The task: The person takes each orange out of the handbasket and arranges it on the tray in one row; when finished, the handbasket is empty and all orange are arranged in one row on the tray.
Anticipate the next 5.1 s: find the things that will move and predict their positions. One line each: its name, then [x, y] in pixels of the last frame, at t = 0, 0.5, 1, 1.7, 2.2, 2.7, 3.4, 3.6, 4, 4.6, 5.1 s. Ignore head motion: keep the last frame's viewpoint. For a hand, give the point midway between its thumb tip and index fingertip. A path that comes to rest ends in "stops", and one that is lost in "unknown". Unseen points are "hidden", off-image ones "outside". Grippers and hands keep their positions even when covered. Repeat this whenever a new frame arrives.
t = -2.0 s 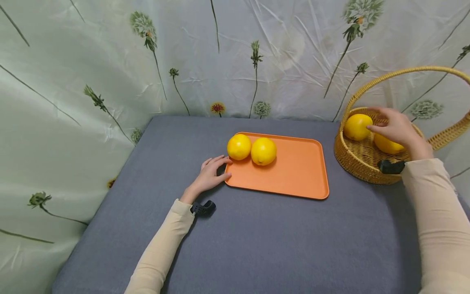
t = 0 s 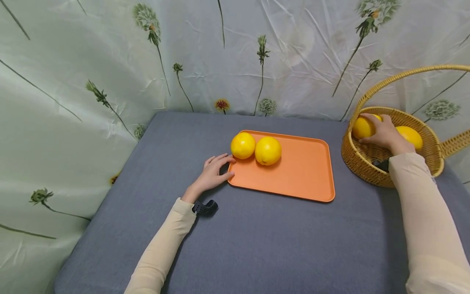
yellow orange: [366, 127] [368, 128] [368, 128] [374, 127] [378, 129] [382, 131] [385, 135] [384, 136] [381, 137] [376, 137] [370, 137]
right hand: [362, 127] [364, 128] [363, 127] [371, 126] [374, 126] [378, 129] [381, 133] [380, 134] [378, 136] [373, 137] [368, 139]

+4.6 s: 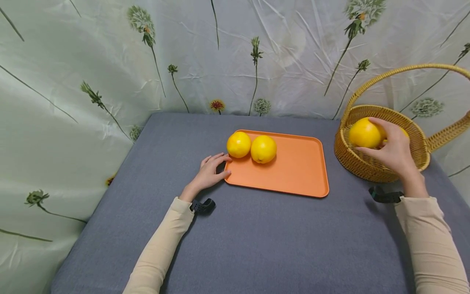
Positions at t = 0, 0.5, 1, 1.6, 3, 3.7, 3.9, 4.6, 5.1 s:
yellow orange: [366, 134] [360, 134] [353, 134] [345, 135] [325, 142] [314, 149] [312, 150] [302, 152] [297, 154]
right hand: [363, 134] [358, 136] [353, 137] [344, 138] [323, 144] [311, 151] [309, 152] [299, 153] [294, 155]

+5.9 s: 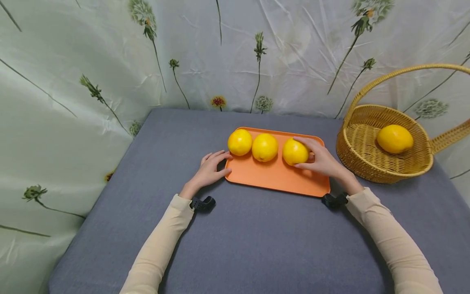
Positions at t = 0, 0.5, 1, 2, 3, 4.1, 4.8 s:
right hand: [293, 153] [289, 152] [289, 151] [289, 151] [294, 151] [322, 149] [343, 143]

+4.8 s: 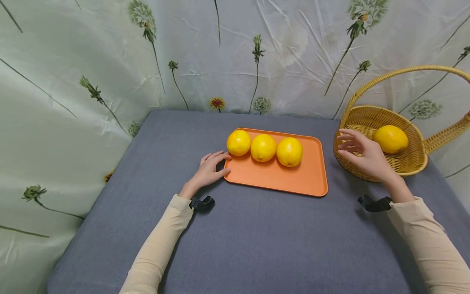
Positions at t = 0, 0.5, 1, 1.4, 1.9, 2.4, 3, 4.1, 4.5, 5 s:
right hand: [339, 143] [357, 140] [369, 138] [378, 138] [385, 137] [387, 135] [385, 135] [385, 138] stops

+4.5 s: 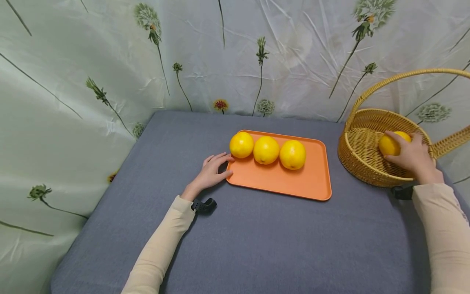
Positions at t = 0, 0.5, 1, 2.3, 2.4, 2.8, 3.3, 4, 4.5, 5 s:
yellow orange: [394, 145] [395, 146] [390, 148] [391, 145] [391, 144] [392, 143] [390, 143] [388, 141] [385, 140] [378, 140]
right hand: [388, 142] [390, 144] [386, 145] [389, 140] [390, 140] [393, 139] [389, 139] [387, 138] [385, 138] [378, 138]

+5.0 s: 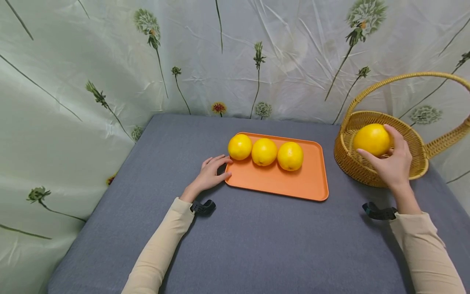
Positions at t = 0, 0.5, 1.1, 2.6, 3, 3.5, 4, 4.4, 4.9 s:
yellow orange: [372, 140] [366, 142] [358, 144] [336, 151] [329, 154] [325, 156] [322, 156] [317, 158] [316, 157]
right hand: [372, 139] [367, 141] [359, 143] [336, 151] [328, 153] [322, 154] [319, 153] stops

